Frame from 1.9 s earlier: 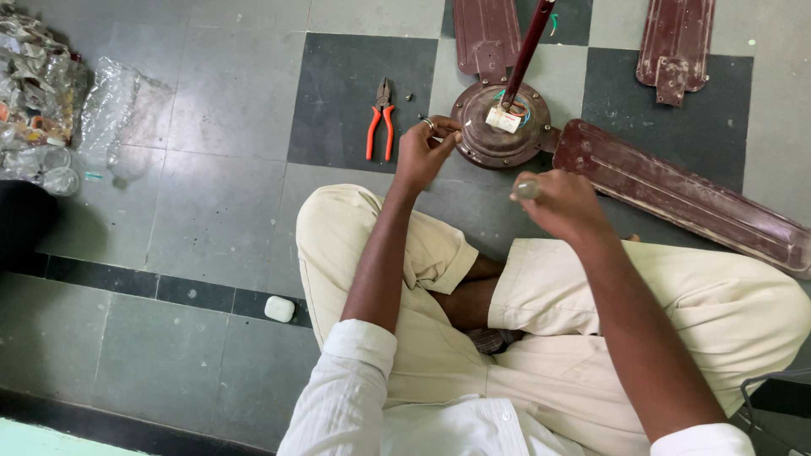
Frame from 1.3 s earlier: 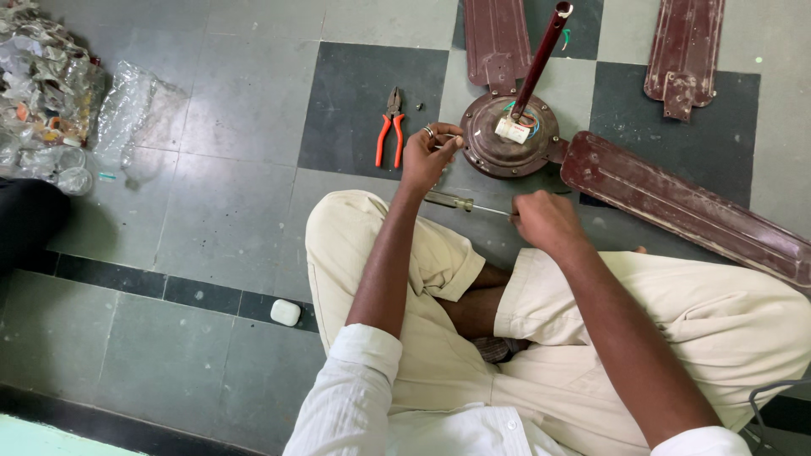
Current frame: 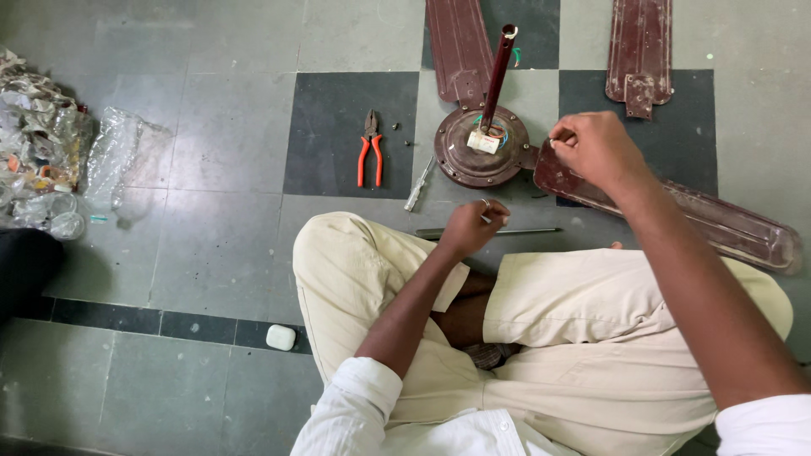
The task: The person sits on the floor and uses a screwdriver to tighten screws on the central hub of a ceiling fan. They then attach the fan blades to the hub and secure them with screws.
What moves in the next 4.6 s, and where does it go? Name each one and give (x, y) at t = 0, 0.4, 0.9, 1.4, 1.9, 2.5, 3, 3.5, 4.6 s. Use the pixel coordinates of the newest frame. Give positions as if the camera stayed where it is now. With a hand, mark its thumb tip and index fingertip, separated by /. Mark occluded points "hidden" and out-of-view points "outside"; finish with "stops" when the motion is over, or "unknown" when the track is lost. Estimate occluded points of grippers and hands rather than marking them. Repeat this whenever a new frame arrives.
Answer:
left hand: (506, 217)/(506, 210) (514, 214)/(509, 207) (499, 207)/(498, 205) (510, 207)/(502, 206) (511, 210)/(503, 207) (508, 219)/(503, 208) (504, 226)/(498, 214) (504, 213)/(498, 209) (484, 224)/(486, 219)
right hand: (555, 148)/(553, 139) (547, 157)/(544, 146) (664, 108)/(663, 102) (647, 115)/(652, 107) (644, 100)/(647, 94) (630, 107)/(633, 101) (626, 114)/(627, 110) (630, 74)/(627, 72) (492, 240)/(487, 228)

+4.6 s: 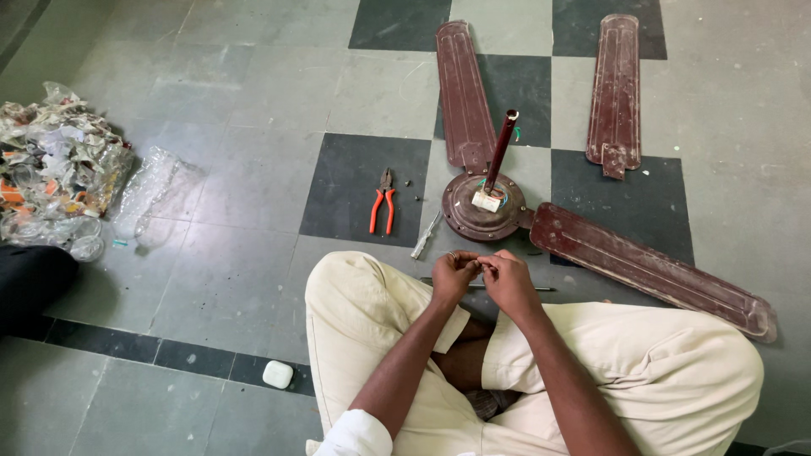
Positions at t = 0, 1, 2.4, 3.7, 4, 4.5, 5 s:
small metal screw: (478, 261) (486, 253) (528, 204) (526, 205) stops
left hand: (477, 261)/(478, 257) (480, 250)/(483, 244) (497, 273)/(499, 260) (491, 261)/(492, 220) stops
right hand: (483, 269)/(479, 259) (488, 253)/(491, 248) (533, 210)/(530, 201) (530, 209)/(527, 201) (526, 209)/(525, 200) stops

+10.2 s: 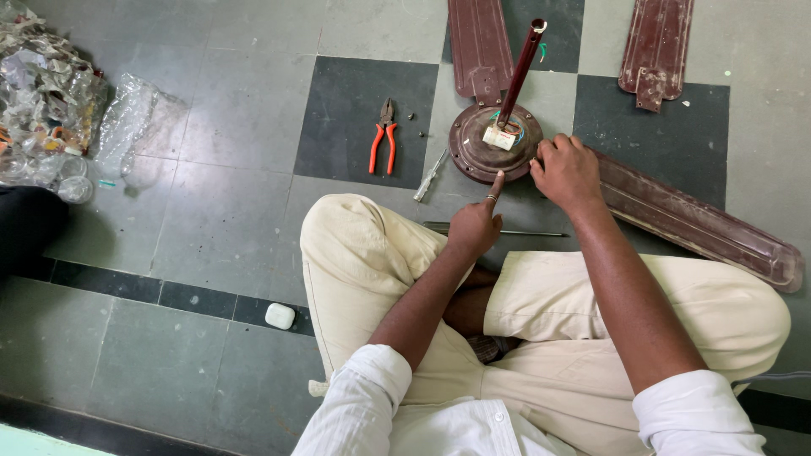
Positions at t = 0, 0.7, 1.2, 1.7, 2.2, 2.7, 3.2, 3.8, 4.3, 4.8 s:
long screwdriver with clear yellowish handle: (501, 232) (501, 232) (501, 232) (501, 232) (501, 232) (501, 232) (539, 196) (637, 48) (642, 42) (630, 43)
left hand: (500, 220)/(499, 171) (501, 221)/(499, 171) (500, 221)/(499, 171) (502, 222)/(500, 171) (502, 221)/(499, 169) (474, 223)/(474, 212) (490, 189)/(492, 177) (486, 184)/(485, 168) (513, 204)/(513, 191) (527, 191)/(521, 168)
right hand: (533, 164)/(544, 157) (532, 164)/(541, 153) (533, 166)/(543, 156) (534, 164)/(544, 156) (531, 165)/(543, 155) (542, 151)/(558, 153) (522, 196)/(520, 189) (579, 70)/(585, 64) (598, 36)/outside (563, 31)/(576, 25)

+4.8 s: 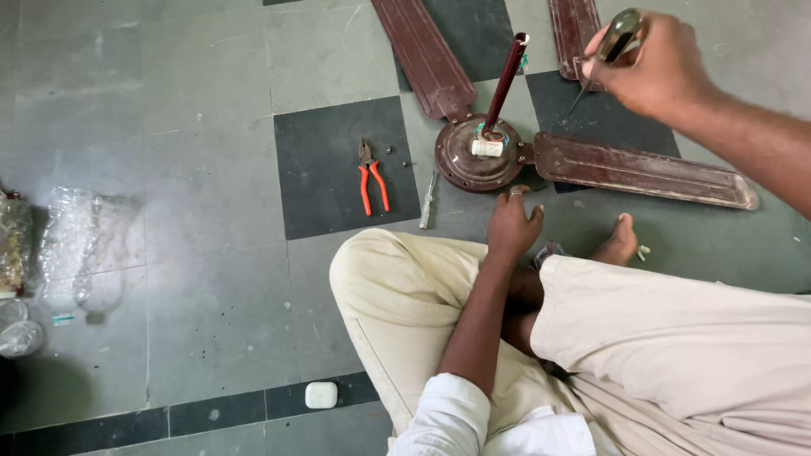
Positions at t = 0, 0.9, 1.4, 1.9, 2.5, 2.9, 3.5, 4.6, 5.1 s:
long screwdriver with clear yellowish handle: (598, 66) (572, 103) (571, 107) (569, 110) (567, 105) (570, 100) (571, 97) (566, 103) (558, 106)
left hand: (539, 212)/(524, 192) (524, 179)/(520, 173) (533, 179)/(523, 172) (533, 180)/(523, 172) (536, 183)/(528, 175) (536, 184)/(534, 178) (533, 184)/(535, 180) (541, 179)/(513, 161) (540, 181)/(514, 164)
right hand: (580, 65)/(588, 58) (586, 99)/(597, 60) (583, 103)/(595, 69) (582, 106)/(591, 72) (596, 97)/(596, 42) (604, 83)/(610, 52) (613, 68)/(620, 51) (604, 82)/(612, 50) (595, 97)/(592, 61)

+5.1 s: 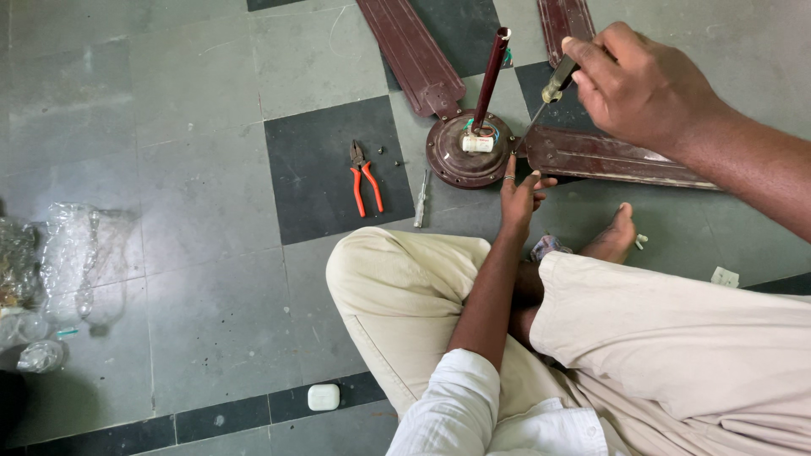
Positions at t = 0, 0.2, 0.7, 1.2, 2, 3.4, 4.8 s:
long screwdriver with clear yellowish handle: (550, 96) (555, 95) (569, 93) (565, 104) (573, 97) (571, 115) (572, 111)
small metal screw: (514, 152) (513, 152) (514, 159) (500, 166) (493, 165) stops
left hand: (537, 173)/(511, 158) (535, 175)/(510, 159) (535, 182)/(510, 167) (537, 195)/(507, 179) (530, 211)/(489, 186) (548, 233)/(526, 191) (553, 240)/(550, 206)
right hand: (582, 83)/(577, 47) (588, 76)/(585, 39) (604, 65)/(599, 35) (589, 82)/(599, 51) (566, 103)/(596, 47) (561, 115)/(608, 64) (569, 114)/(604, 64)

